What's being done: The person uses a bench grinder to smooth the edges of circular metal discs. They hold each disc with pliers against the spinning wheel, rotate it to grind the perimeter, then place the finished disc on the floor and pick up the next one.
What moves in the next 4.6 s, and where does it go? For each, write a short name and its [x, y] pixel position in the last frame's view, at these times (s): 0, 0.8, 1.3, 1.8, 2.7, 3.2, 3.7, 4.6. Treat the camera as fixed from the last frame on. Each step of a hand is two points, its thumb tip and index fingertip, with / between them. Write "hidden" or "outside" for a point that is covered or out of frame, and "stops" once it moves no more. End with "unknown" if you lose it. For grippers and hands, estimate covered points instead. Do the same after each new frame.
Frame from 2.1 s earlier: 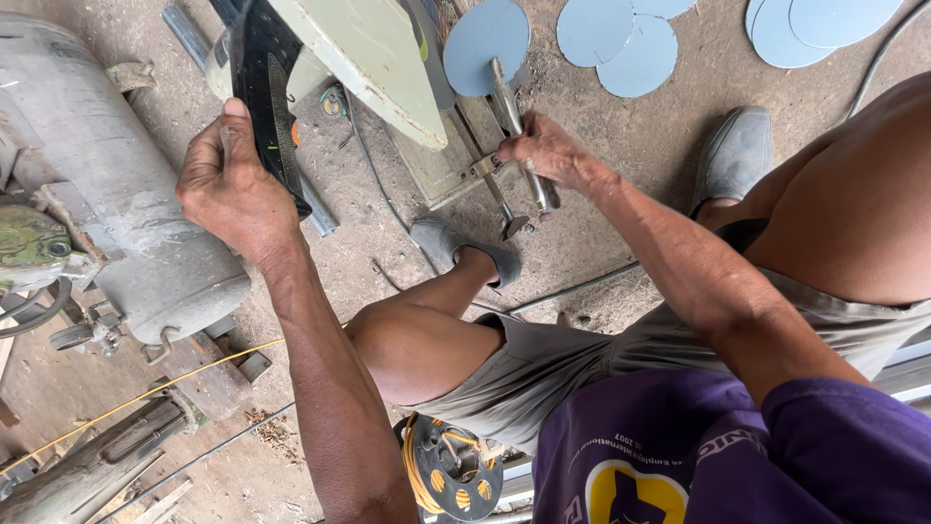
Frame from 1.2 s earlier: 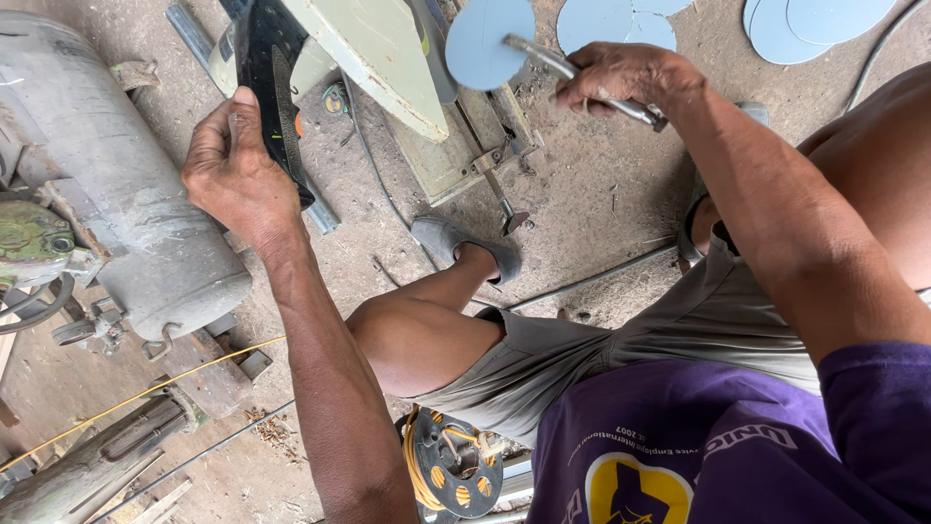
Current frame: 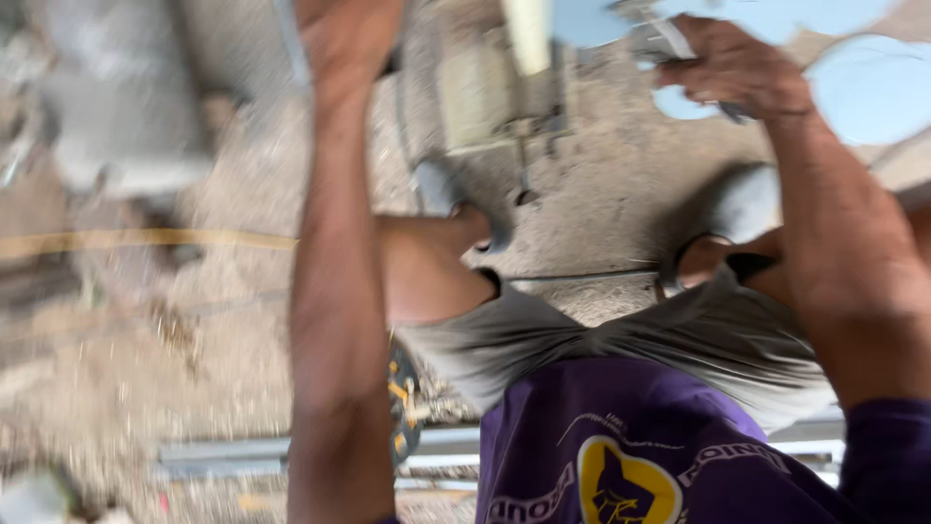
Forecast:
locking pliers: [672, 44] [648, 5] [648, 34] [667, 35] [564, 91] [559, 110] [571, 108] [645, 54]
round light-blue metal disc: [589, 17] outside [587, 5] [587, 19] outside [591, 6] [582, 4] outside
right hand: [669, 59]/[682, 42] [647, 40]/outside [650, 69]/[652, 33] [666, 66]/[664, 37] [546, 91]/[550, 81] [539, 115]/[552, 103] [550, 111]/[558, 99] [625, 74]/[622, 62]

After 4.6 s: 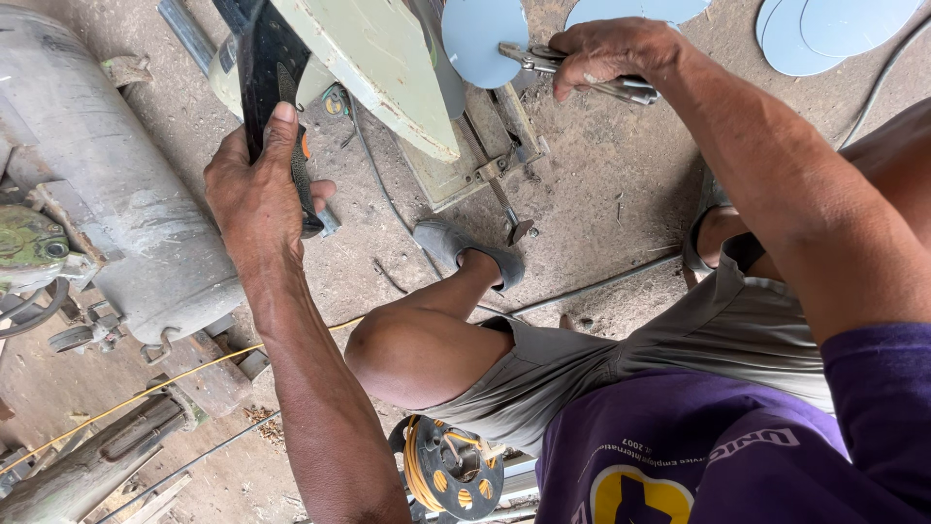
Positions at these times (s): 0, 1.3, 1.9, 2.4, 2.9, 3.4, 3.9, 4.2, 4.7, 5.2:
locking pliers: [570, 70] [571, 72] [538, 109] [507, 100] [517, 110] [511, 144] [483, 131] [484, 130] [495, 133] [511, 128]
round light-blue metal disc: [484, 38] [494, 58] [497, 42] [491, 18] [486, 32] [521, 46] [493, 41] stops
right hand: [557, 97]/[553, 83] [581, 104]/[579, 61] [532, 107]/[526, 93] [504, 133]/[505, 50] [510, 110]/[511, 67] [500, 137]/[511, 138] [473, 126]/[489, 130] [466, 137]/[489, 128] [480, 148]/[493, 133] [494, 153]/[503, 133]

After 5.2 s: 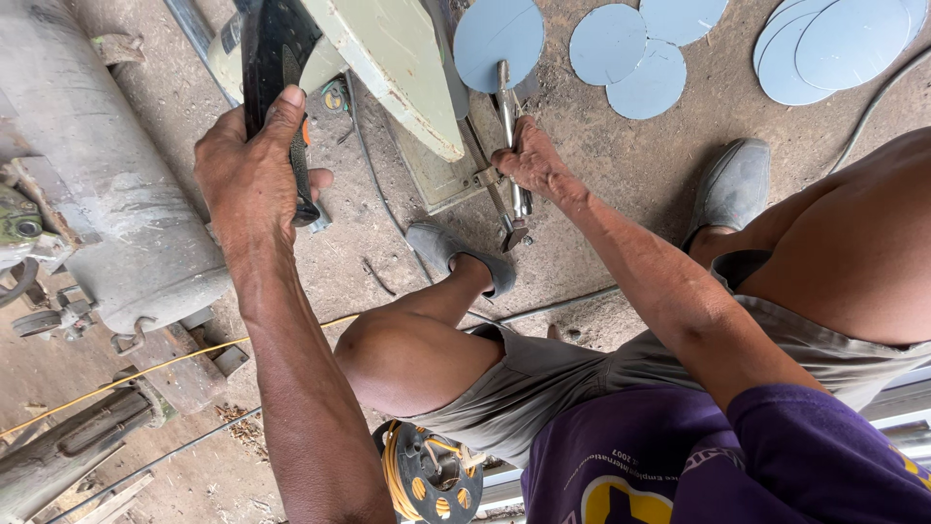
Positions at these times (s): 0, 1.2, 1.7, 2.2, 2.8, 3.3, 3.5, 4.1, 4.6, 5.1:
locking pliers: [512, 135] [539, 125] [557, 114] [576, 98] [585, 78] [561, 49] [544, 54] [576, 61] [491, 135] [509, 159]
round light-blue metal disc: [499, 44] [494, 43] [496, 41] [494, 42] [496, 52] [499, 17] [489, 27] [504, 47] [485, 58] [490, 80]
right hand: [493, 159]/[504, 140] [534, 156]/[534, 133] [551, 139]/[553, 124] [566, 125]/[564, 108] [586, 109]/[589, 91] [572, 67]/[567, 40] [556, 84]/[554, 53] [582, 91]/[564, 68] [474, 148]/[487, 134] [507, 140]/[499, 156]

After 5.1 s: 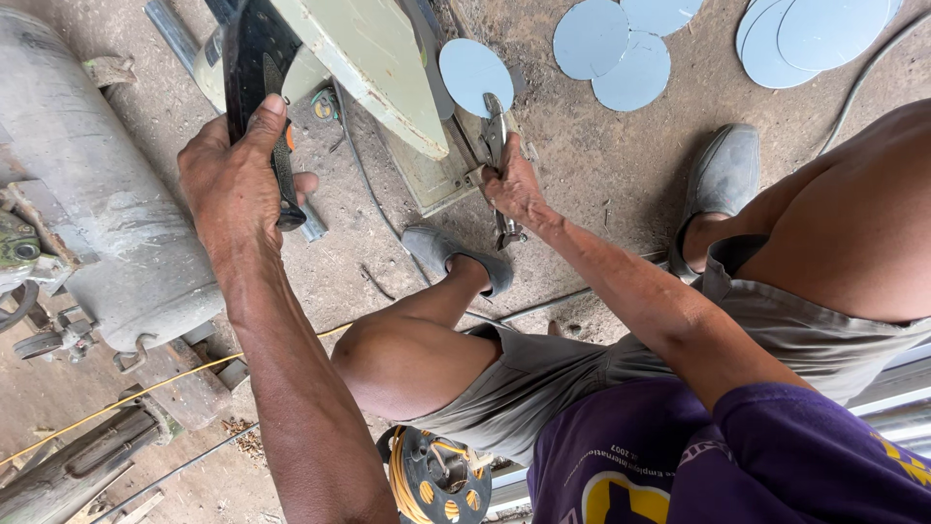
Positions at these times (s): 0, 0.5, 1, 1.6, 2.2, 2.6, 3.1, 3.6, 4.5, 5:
locking pliers: [499, 156] [501, 155] [479, 144] [526, 150] [539, 165] [525, 157] [530, 166] [535, 122] [501, 148] [516, 135]
round light-blue metal disc: [476, 77] [473, 78] [469, 65] [476, 84] [469, 107] [463, 80] [471, 103] [503, 48] [460, 74] [467, 87]
right hand: [496, 137]/[490, 153] [508, 123]/[487, 150] [488, 114]/[481, 140] [522, 135]/[513, 139] [522, 190]/[518, 175] [505, 183]/[511, 174] [513, 189]/[514, 177] [532, 153]/[538, 116] [499, 178]/[519, 143] [539, 163]/[543, 122]

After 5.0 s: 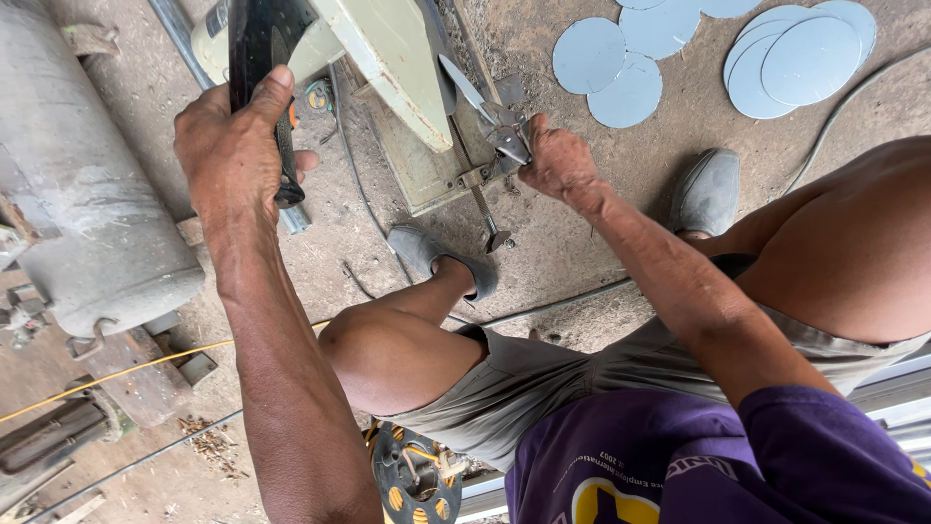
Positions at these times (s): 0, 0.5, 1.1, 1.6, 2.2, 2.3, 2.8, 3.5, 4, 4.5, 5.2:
locking pliers: [512, 143] [510, 133] [513, 139] [523, 148] [495, 124] [496, 126] [522, 145] [543, 146] [502, 135] [482, 145] [520, 126]
round light-blue metal disc: [467, 90] [478, 85] [476, 90] [472, 92] [473, 55] [473, 58] [473, 79] [493, 63] [487, 46] [468, 60] [533, 42]
right hand: [532, 171]/[539, 132] [528, 158]/[537, 124] [527, 164]/[538, 132] [522, 167]/[533, 142] [482, 138]/[496, 113] [484, 133]/[497, 123] [517, 169]/[516, 138] [540, 163]/[534, 131] [486, 163]/[507, 97] [468, 171]/[485, 107] [492, 146]/[514, 144]

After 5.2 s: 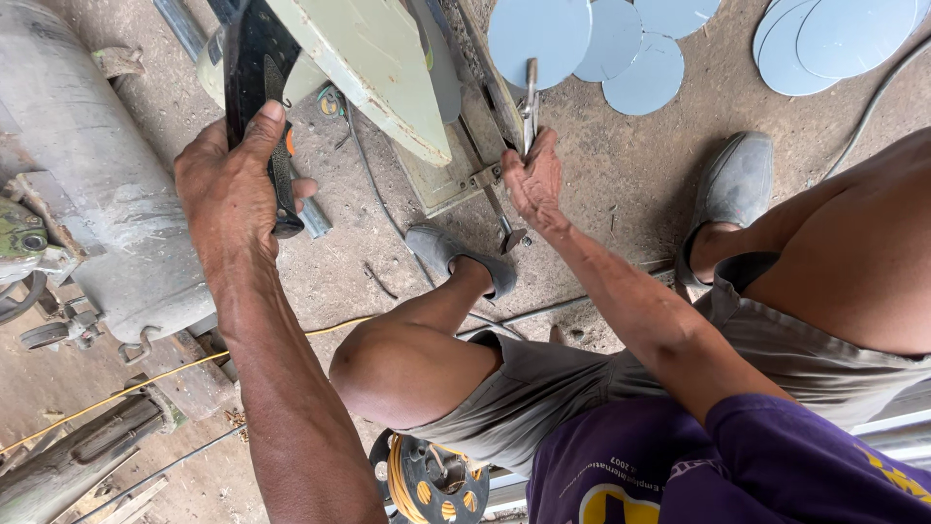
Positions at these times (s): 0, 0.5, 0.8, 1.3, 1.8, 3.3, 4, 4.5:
locking pliers: [529, 124] [483, 139] [489, 152] [552, 152] [515, 105] [604, 68] [511, 137] [536, 113]
round light-blue metal disc: [538, 35] [472, 53] [471, 72] [506, 107] [487, 33] [518, 28] [503, 47] [489, 43]
right hand: [501, 146]/[525, 143] [481, 172]/[499, 146] [487, 158]/[502, 161] [559, 185]/[569, 158] [530, 91]/[525, 104] [610, 123]/[593, 82] [490, 154]/[514, 151] [530, 146]/[527, 129]

